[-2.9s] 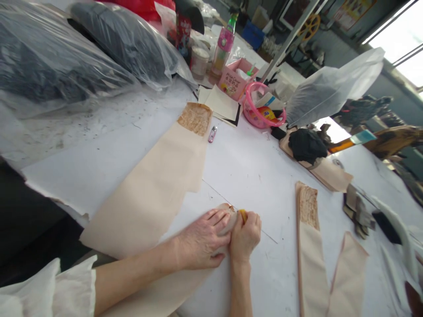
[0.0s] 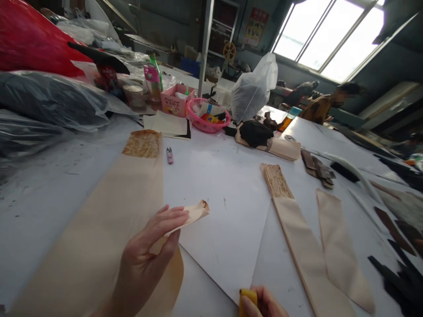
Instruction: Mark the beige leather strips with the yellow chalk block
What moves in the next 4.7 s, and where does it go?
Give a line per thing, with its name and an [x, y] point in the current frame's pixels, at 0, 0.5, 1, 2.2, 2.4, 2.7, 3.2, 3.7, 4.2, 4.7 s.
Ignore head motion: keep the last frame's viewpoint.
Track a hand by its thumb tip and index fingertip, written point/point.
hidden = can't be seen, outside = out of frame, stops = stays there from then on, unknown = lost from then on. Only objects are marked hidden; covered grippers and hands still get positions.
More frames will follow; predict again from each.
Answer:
yellow chalk block: hidden hidden [264, 269] [227, 218] [234, 222] [235, 226] [229, 243] [228, 250] [224, 254] [220, 259]
beige leather strip: [172, 264] [188, 253] [162, 257] [162, 303] [161, 306] [161, 298] [137, 278] stops
left hand: [177, 232]/[187, 223] [198, 235]/[211, 224] [218, 255]/[222, 259] [221, 264]/[221, 223] [220, 266]/[222, 224] [221, 268]/[222, 227] [223, 235]/[222, 239] [223, 239]/[218, 246] [219, 243]/[214, 251] [221, 247]/[214, 250]

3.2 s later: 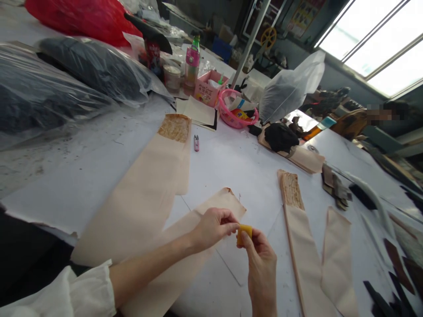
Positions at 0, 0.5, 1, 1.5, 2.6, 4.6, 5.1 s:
yellow chalk block: [244, 234] [245, 240] [241, 242] [239, 246] [244, 257] hidden hidden
beige leather strip: [177, 267] [177, 267] [177, 267] [177, 267] [177, 267] hidden outside
left hand: [242, 227]/[239, 230] [243, 230]/[236, 234] [240, 232]/[233, 237] [243, 236]/[234, 237] [202, 187]/[198, 194] unknown
right hand: [244, 230]/[241, 230] [248, 237]/[245, 234] [244, 238]/[241, 233] [241, 239]/[236, 238] [249, 252]/[243, 241] unknown

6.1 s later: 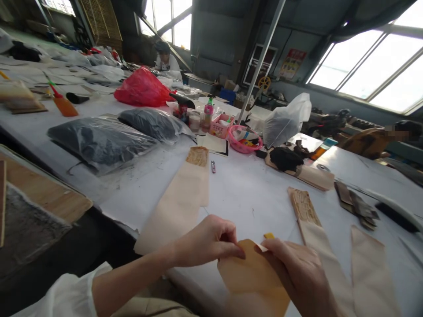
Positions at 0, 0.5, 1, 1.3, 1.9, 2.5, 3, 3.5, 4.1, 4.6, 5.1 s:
beige leather strip: [251, 277] [240, 291] [238, 286] [219, 302] [201, 296] [186, 311] [185, 307] [184, 312] outside outside outside
left hand: [246, 255]/[232, 254] [226, 267]/[224, 276] [233, 295]/[218, 284] [211, 297]/[204, 301] [179, 304]/[181, 294] outside outside/[184, 312] [171, 308]/[161, 291] outside outside outside
right hand: [265, 250]/[261, 258] [260, 272]/[257, 280] [242, 311]/[250, 277] [229, 314]/outside [210, 302]/outside outside outside outside outside outside outside

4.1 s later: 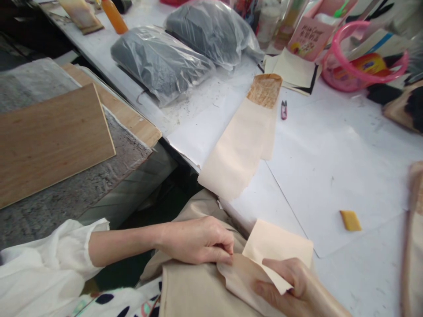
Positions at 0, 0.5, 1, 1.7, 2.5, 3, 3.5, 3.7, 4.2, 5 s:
beige leather strip: [258, 271] [255, 271] [255, 273] [257, 261] [257, 263] [256, 264] [253, 266] stops
left hand: [232, 265]/[225, 266] [230, 251]/[223, 263] [230, 270]/[223, 266] [234, 257]/[229, 237] [231, 239]/[221, 254] [235, 256]/[223, 252] [224, 248]/[220, 255] [221, 249]/[219, 255] [216, 248]/[214, 254] [227, 239]/[221, 244]
right hand: [252, 283]/[277, 296] [250, 280]/[270, 295] [250, 291]/[274, 296] [253, 262]/[276, 282] [254, 267]/[271, 286] [252, 270]/[272, 288] [247, 275]/[276, 285] [247, 273]/[269, 288] [245, 273]/[267, 288] [251, 279]/[276, 290]

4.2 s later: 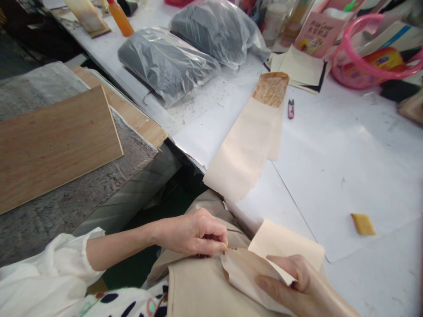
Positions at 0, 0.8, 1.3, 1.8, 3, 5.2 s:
beige leather strip: [261, 269] [262, 268] [265, 267] hidden [262, 271] [269, 252]
left hand: [224, 250]/[222, 256] [235, 241]/[228, 246] [250, 253]/[244, 244] [228, 218]/[220, 220] [230, 256]/[229, 261] [253, 246]/[238, 239]
right hand: [255, 277]/[277, 293] [260, 283]/[286, 296] [261, 274]/[283, 290] unknown

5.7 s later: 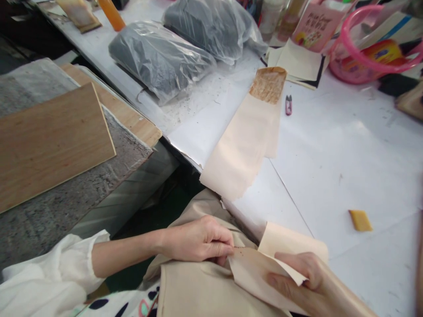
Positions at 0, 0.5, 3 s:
beige leather strip: [268, 264] [276, 262] [281, 276]
left hand: [238, 253]/[227, 268] [253, 252]/[241, 237] [254, 260]/[242, 267]
right hand: [265, 268]/[293, 289] [272, 262]/[293, 282] unknown

